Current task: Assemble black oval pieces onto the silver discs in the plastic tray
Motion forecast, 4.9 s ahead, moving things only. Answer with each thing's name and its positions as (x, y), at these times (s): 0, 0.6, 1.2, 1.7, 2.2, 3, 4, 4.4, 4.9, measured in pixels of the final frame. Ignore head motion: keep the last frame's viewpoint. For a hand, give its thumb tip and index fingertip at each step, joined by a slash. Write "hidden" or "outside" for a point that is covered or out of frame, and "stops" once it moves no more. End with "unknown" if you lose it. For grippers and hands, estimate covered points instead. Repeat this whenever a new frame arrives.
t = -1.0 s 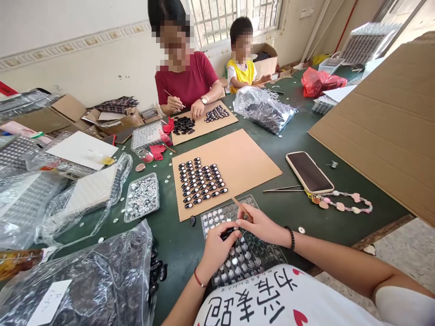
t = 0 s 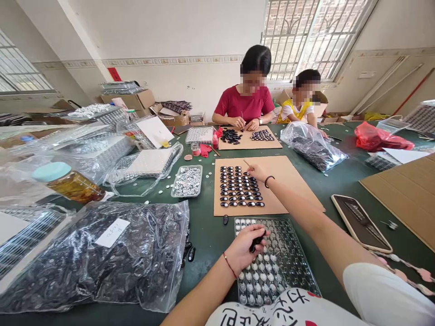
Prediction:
thin wooden picker stick: (249, 166) (283, 176) (297, 208) (284, 228) (302, 221) (318, 215) (303, 236) (301, 238) (290, 241)
black oval piece: (257, 241) (253, 237) (259, 235) (254, 231) hidden hidden (262, 229) stops
left hand: (265, 231)/(263, 228) (262, 223)/(263, 220) (266, 222)/(267, 222) (263, 218)/(262, 220) (268, 225)/(264, 221) (223, 185)/(218, 190) (276, 233)/(274, 232) (279, 238)/(276, 230) (275, 234)/(275, 231)
right hand: (250, 172)/(248, 172) (277, 181)/(274, 182) (293, 207)/(286, 216) (276, 229)/(271, 233) (291, 220)/(282, 221) (314, 211)/(303, 214) (294, 236)/(284, 234) (292, 238)/(284, 237) (287, 240)/(279, 240)

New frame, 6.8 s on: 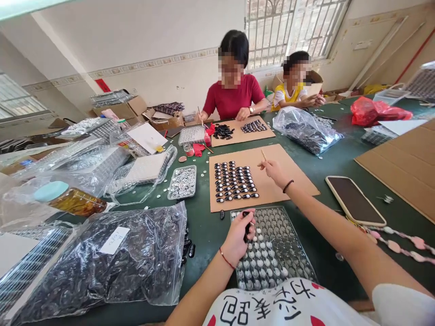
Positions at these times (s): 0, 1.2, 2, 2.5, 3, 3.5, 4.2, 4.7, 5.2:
thin wooden picker stick: (264, 158) (279, 203) (294, 197) (279, 218) (275, 221) (274, 223) (269, 192) (241, 155) (248, 153)
black oval piece: (247, 226) hidden (223, 209) (252, 222) (252, 220) (250, 221) (258, 202) hidden hidden
left hand: (253, 214)/(253, 212) (258, 213)/(257, 209) (225, 195)/(225, 196) (264, 225)/(263, 219) (263, 223)/(262, 215) (262, 222)/(262, 218) (237, 216)/(235, 213) (224, 218)/(221, 213) (224, 214)/(226, 214)
right hand: (262, 161)/(258, 168) (273, 203)/(269, 208) (291, 197)/(283, 199) (277, 219)/(268, 221) (272, 222)/(265, 224) (270, 221)/(264, 225) (260, 199)/(258, 200) (240, 162)/(240, 162) (246, 157)/(245, 161)

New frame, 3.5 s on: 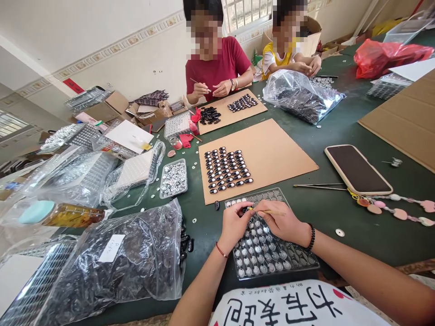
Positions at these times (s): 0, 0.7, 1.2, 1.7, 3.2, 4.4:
thin wooden picker stick: (265, 212) (260, 178) (230, 141) (237, 137) (302, 191) (271, 217)
black oval piece: (243, 211) (250, 190) hidden hidden hidden hidden
left hand: (254, 211)/(255, 206) (228, 209)/(227, 205) (218, 211)/(215, 206) (217, 207)/(220, 205) (204, 187)/(201, 181) (252, 214)/(253, 217)
right hand: (261, 211)/(256, 215) (251, 187)/(250, 188) (230, 148)/(231, 148) (234, 142)/(235, 146) (289, 192)/(280, 194) (263, 219)/(260, 221)

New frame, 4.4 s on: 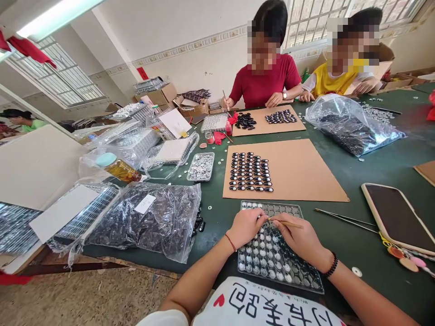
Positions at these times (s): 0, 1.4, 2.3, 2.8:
thin wooden picker stick: (285, 223) (292, 222) (282, 202) (265, 145)
left hand: (266, 216)/(265, 219) (276, 223)/(275, 216) (261, 210)/(255, 201) (229, 196)/(225, 188)
right hand: (277, 222)/(273, 223) (281, 221)/(275, 222) (273, 212)/(271, 208) (263, 150)/(261, 150)

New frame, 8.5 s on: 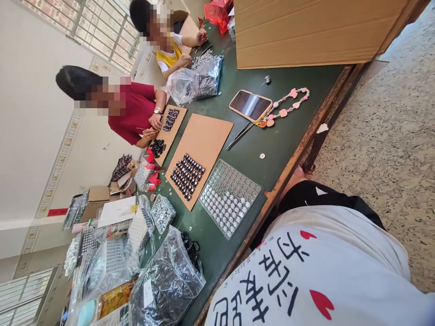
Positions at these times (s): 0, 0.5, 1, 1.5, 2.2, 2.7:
thin wooden picker stick: hidden hidden (295, 133) (216, 184) (254, 85) (257, 85)
black oval piece: hidden hidden (189, 205) (194, 204) (201, 204) (205, 203)

